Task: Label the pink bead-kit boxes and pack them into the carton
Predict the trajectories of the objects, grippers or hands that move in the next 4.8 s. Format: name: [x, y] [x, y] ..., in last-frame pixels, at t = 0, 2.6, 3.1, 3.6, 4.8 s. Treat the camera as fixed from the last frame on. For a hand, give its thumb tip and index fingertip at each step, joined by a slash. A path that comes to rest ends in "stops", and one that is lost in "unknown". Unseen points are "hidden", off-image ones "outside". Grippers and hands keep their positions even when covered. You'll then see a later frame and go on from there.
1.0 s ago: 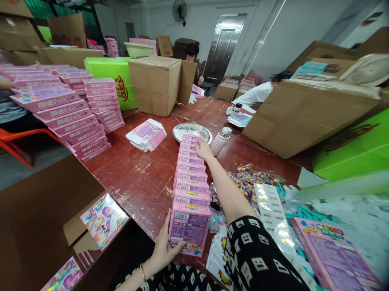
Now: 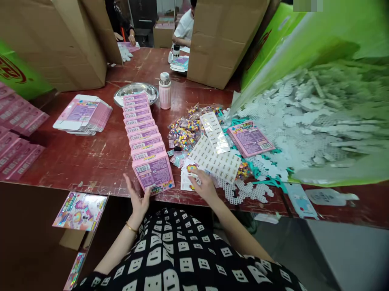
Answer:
small translucent white bottle: [328, 196] [328, 196] [328, 196] [346, 204] [282, 190]
left hand: [151, 186]/[129, 175] [159, 191]/[162, 187] [150, 196]/[155, 191] [168, 190]/[173, 185] [151, 180]/[134, 172]
right hand: [187, 178]/[187, 171] outside unknown

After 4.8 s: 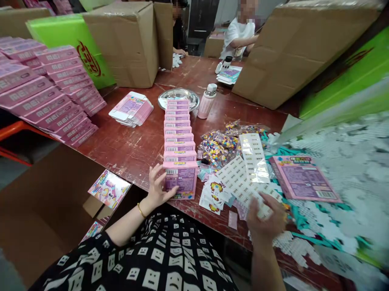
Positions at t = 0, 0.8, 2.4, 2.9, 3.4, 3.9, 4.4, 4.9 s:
narrow white label sheet: [254, 158] [254, 158] [254, 158] [254, 158] [254, 158] [269, 152] [204, 181] [178, 175]
left hand: [176, 186]/[165, 174] [177, 180]/[159, 162] unknown
right hand: [250, 201]/[257, 196] [210, 180]/[209, 182] outside unknown

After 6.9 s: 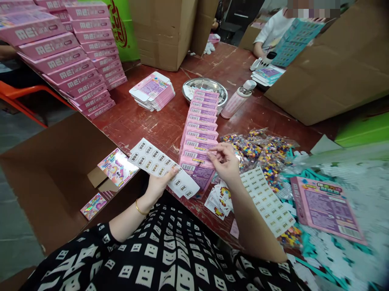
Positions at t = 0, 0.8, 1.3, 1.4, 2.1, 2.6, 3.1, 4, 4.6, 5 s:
narrow white label sheet: [163, 167] [174, 168] [176, 171] [176, 173] [168, 167] [170, 166] [176, 173] [175, 172] [175, 175] [173, 169]
left hand: [176, 169]/[171, 161] [181, 164]/[178, 162] [185, 167]/[181, 162] [185, 166]/[181, 161] [174, 162]/[168, 154] [174, 160]/[170, 154] [177, 159]/[175, 156] [175, 156]/[175, 154] [168, 153]/[168, 152] [167, 149]/[167, 149]
right hand: [207, 154]/[209, 149] [194, 179]/[194, 184] [198, 175]/[203, 165] [198, 175]/[206, 163] [202, 135]/[205, 124] [203, 127]/[208, 121] [186, 172]/[186, 177] [192, 167]/[192, 160] [208, 120]/[205, 109] [204, 116]/[205, 111]

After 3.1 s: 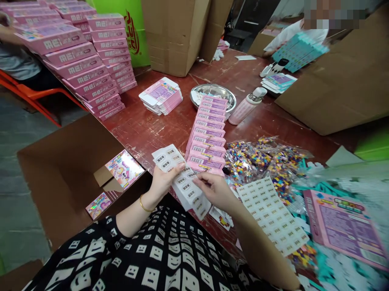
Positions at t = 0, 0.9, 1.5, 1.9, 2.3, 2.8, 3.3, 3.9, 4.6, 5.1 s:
narrow white label sheet: [182, 179] [182, 178] [181, 181] [180, 175] [180, 175] [189, 181] [190, 187] [185, 193] [179, 174] [181, 175]
left hand: [184, 165]/[182, 162] [183, 162]/[182, 159] [176, 158]/[175, 157] [174, 154]/[174, 154] [174, 154]/[173, 154] [185, 161]/[184, 160] [185, 160]/[185, 159] [175, 153]/[175, 156] [168, 143]/[167, 149] [168, 143]/[167, 148]
right hand: [192, 178]/[192, 183] [199, 174]/[199, 167] [217, 126]/[214, 116] [212, 122]/[214, 117] [210, 121]/[212, 118] [186, 170]/[189, 174] [197, 173]/[196, 168] [227, 122]/[245, 103] [216, 104]/[218, 103] [217, 100]/[221, 92]

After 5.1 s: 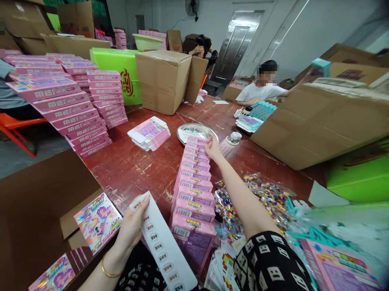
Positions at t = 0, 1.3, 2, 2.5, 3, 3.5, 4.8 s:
narrow white label sheet: [163, 244] [138, 194] [141, 194] [115, 216] [100, 223] [111, 217] [109, 226]
left hand: [150, 198]/[149, 201] [130, 176]/[127, 177] [121, 174]/[120, 171] [105, 238]/[119, 209] [134, 226]/[130, 216] [145, 225]/[140, 213] [158, 211]/[155, 209]
right hand: [200, 144]/[203, 137] [204, 140]/[208, 143] [203, 150]/[203, 142] [143, 229]/[147, 207] [146, 237]/[155, 232] [158, 226]/[159, 233] [162, 215]/[167, 213]

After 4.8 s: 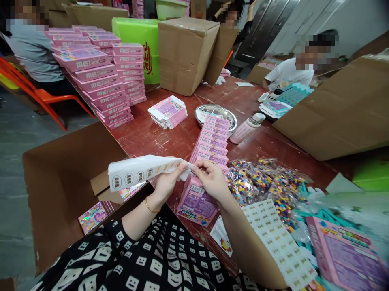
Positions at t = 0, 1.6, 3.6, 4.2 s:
row of pink bead-kit boxes: [209, 162] [209, 162] [212, 205] hidden
narrow white label sheet: [148, 170] [182, 125] hidden hidden
left hand: [185, 164]/[181, 164] [197, 129]/[199, 130] unknown
right hand: [189, 166]/[191, 169] [220, 117]/[221, 117] [207, 207]/[228, 177] [246, 171]/[250, 152]

